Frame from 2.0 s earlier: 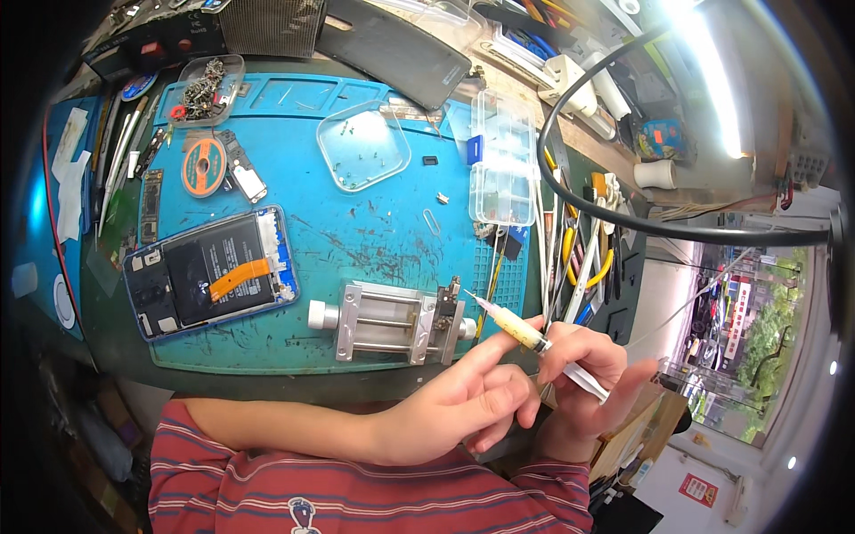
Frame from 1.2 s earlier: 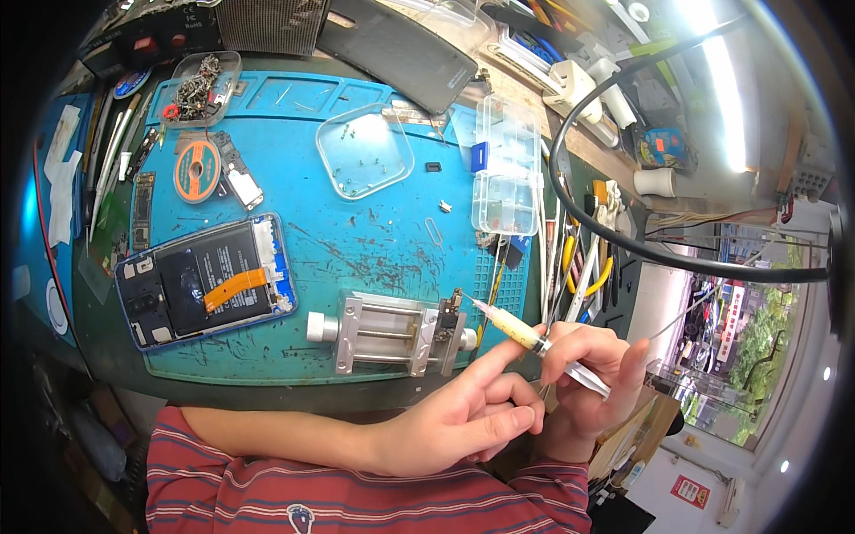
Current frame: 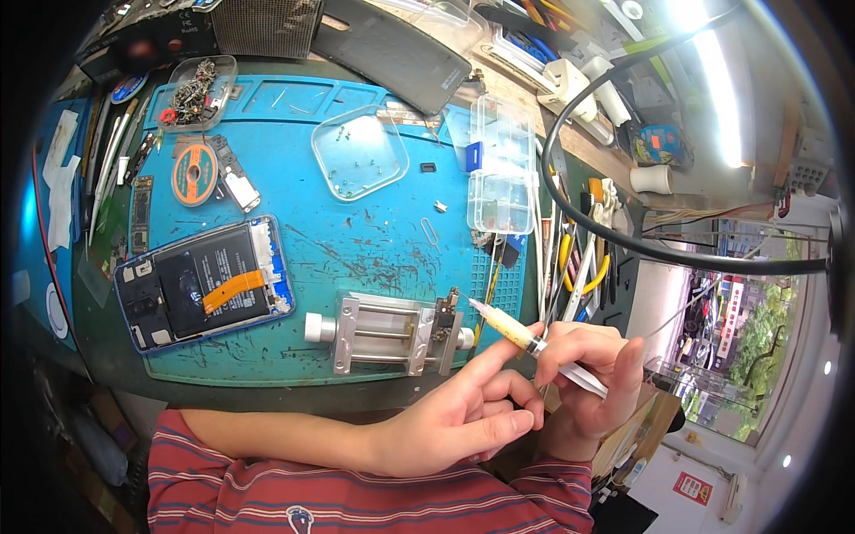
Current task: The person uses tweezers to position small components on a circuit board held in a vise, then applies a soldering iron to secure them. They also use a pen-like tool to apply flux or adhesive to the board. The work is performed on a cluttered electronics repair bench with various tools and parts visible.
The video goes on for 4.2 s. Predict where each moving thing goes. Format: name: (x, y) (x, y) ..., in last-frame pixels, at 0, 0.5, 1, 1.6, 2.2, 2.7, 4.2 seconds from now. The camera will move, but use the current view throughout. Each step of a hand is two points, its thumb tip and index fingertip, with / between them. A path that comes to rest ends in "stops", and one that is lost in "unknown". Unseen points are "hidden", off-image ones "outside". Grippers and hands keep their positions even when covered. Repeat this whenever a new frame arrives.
flux syringe with yellow paste: (534, 344) (534, 346) (536, 346) (552, 350) (532, 342) (532, 341) (587, 226)
left hand: (526, 422)/(535, 332) (527, 422)/(535, 332) (528, 422)/(534, 332) (518, 428)/(532, 341) (520, 426)/(529, 337) (519, 425)/(529, 337) (359, 343)/(383, 275)
right hand: (654, 334)/(540, 384) (654, 333)/(539, 384) (654, 335)/(540, 382) (659, 343)/(551, 384) (639, 332)/(532, 372) (643, 338)/(531, 372) (545, 256)/(560, 238)

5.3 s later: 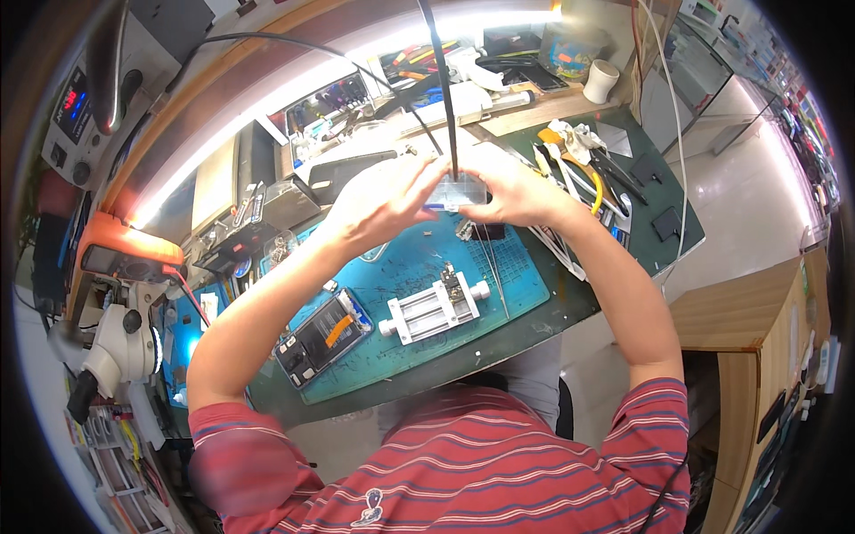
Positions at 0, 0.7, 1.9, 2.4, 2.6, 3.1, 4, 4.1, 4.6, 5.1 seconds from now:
metal tweezers with yellow markings: (493, 272) (493, 272) (493, 272) (529, 279) (545, 282) (534, 225) (538, 211) (540, 206) (535, 220) (531, 224)
left hand: (431, 213)/(439, 158) (421, 205)/(404, 148) (414, 221)/(424, 183) (418, 211)/(433, 161) (415, 205)/(432, 158) (416, 214)/(435, 162) (412, 219)/(430, 167) stops
right hand: (464, 211)/(443, 166) (470, 190)/(463, 169) (487, 198)/(491, 176) (513, 275)/(501, 258) (530, 261)/(511, 249) (502, 224)/(502, 203) (506, 218)/(511, 204) (506, 216)/(511, 204) (499, 228)/(502, 214) (494, 228)/(496, 211)

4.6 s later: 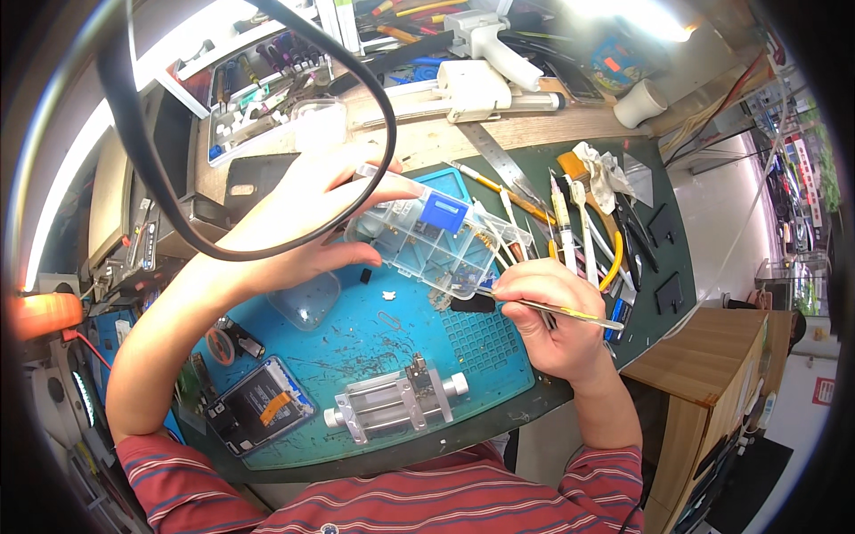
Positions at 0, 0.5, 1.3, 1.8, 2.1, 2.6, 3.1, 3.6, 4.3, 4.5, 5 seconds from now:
metal tweezers with yellow markings: (548, 307) (543, 315) (502, 311) (496, 312) (494, 313) (547, 306) (504, 336) (426, 338) (426, 347) (429, 348) (434, 344)
left hand: (367, 265)/(402, 192) (368, 264)/(406, 195) (371, 263)/(410, 194) (368, 259)/(410, 193) (368, 258)/(410, 193) (372, 249)/(405, 206) (315, 276)/(337, 241) (334, 342)/(338, 318) (329, 355)/(328, 294) (332, 358)/(328, 293) (328, 352)/(331, 291)
right hand: (496, 307)/(505, 289) (488, 304)/(499, 287) (462, 300)/(469, 288) (461, 301)/(468, 290) (462, 302)/(468, 290) (495, 300)/(508, 287) (455, 342)/(459, 330) (395, 339)/(396, 330) (399, 345)/(400, 338) stops

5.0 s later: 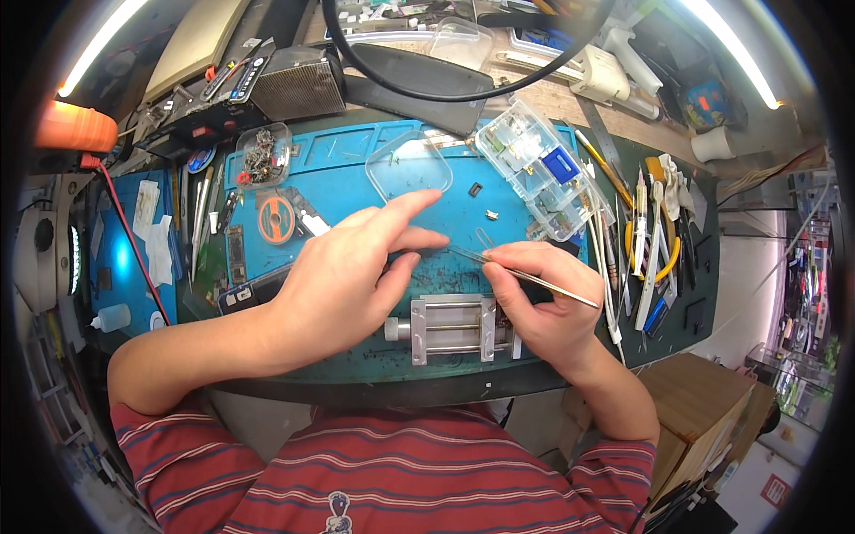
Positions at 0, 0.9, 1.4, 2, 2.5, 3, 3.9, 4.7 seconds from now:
left hand: (402, 259)/(436, 192) (390, 292)/(436, 253) stops

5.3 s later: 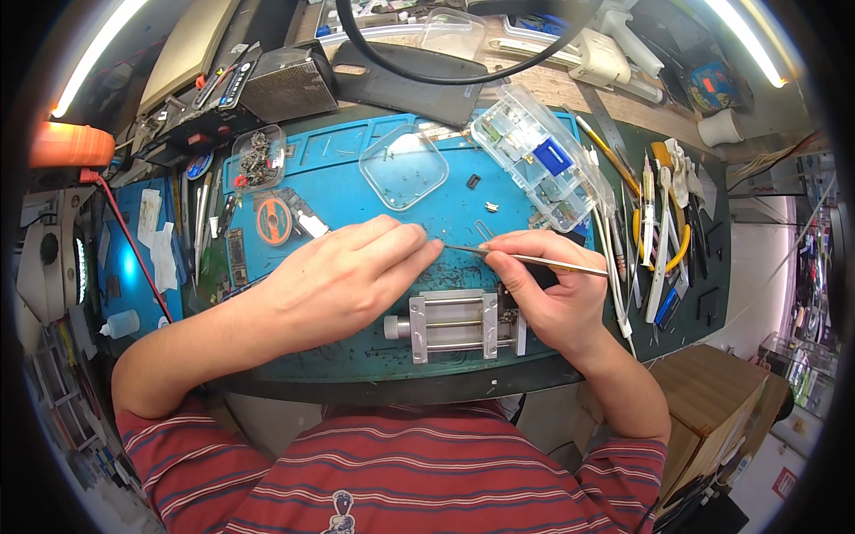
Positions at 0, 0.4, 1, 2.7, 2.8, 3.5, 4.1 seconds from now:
metal tweezers with yellow markings: (526, 259) (526, 259) (526, 258) (525, 257) (524, 257) (662, 289) (655, 315)
left hand: (388, 287)/(431, 243) (388, 286)/(431, 243) (387, 287)/(429, 244) (383, 288)/(426, 245) (383, 288)/(426, 245) (371, 277)/(405, 253) (422, 349)/(433, 279)
right hand: (491, 261)/(495, 249) (490, 261)/(494, 248) (495, 258)/(494, 246) (494, 258)/(491, 245) (494, 258)/(491, 245) (631, 286)/(637, 264) (644, 296)/(657, 270)

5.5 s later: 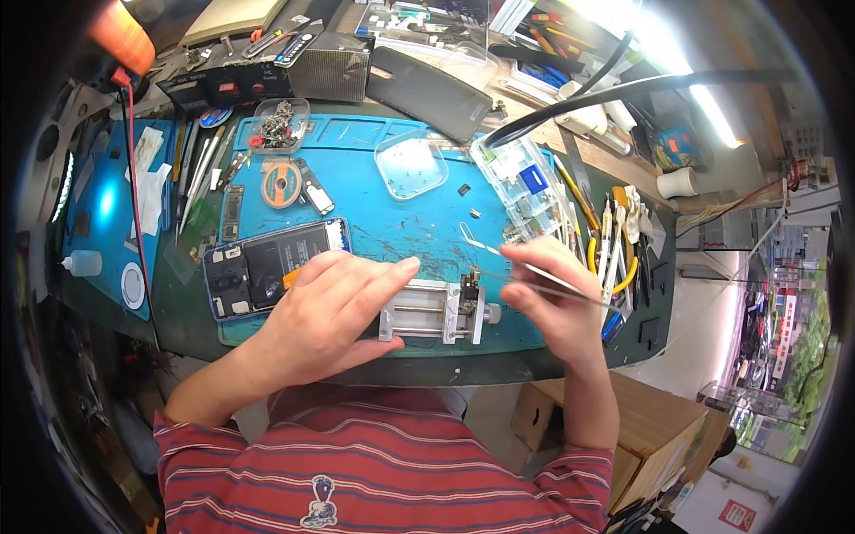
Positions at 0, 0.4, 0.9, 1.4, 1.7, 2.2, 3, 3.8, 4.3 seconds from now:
metal tweezers with yellow markings: (545, 282) (517, 262) (561, 274) (535, 348) (504, 389) (500, 433) (508, 369) (522, 267) (513, 268)
metal vise holding a small circuit board: (427, 312) (427, 312) (427, 312) (411, 311) (397, 338) (390, 371) (403, 302) (425, 307) (425, 307)
left hand: (391, 347)/(411, 265) (388, 351)/(403, 264) (384, 350)/(413, 276) (368, 336)/(410, 270) (345, 326)/(408, 281) (353, 338)/(394, 292) (355, 309)/(413, 263) (381, 306)/(394, 221) (355, 289)/(323, 171)
right hand: (502, 295)/(502, 257) (477, 268)/(480, 241) (518, 265)/(533, 232) (497, 353)/(514, 313) (443, 404)/(495, 394) (434, 454)/(518, 441) (474, 356)/(506, 340) (468, 268)/(471, 247) (467, 270)/(469, 247)

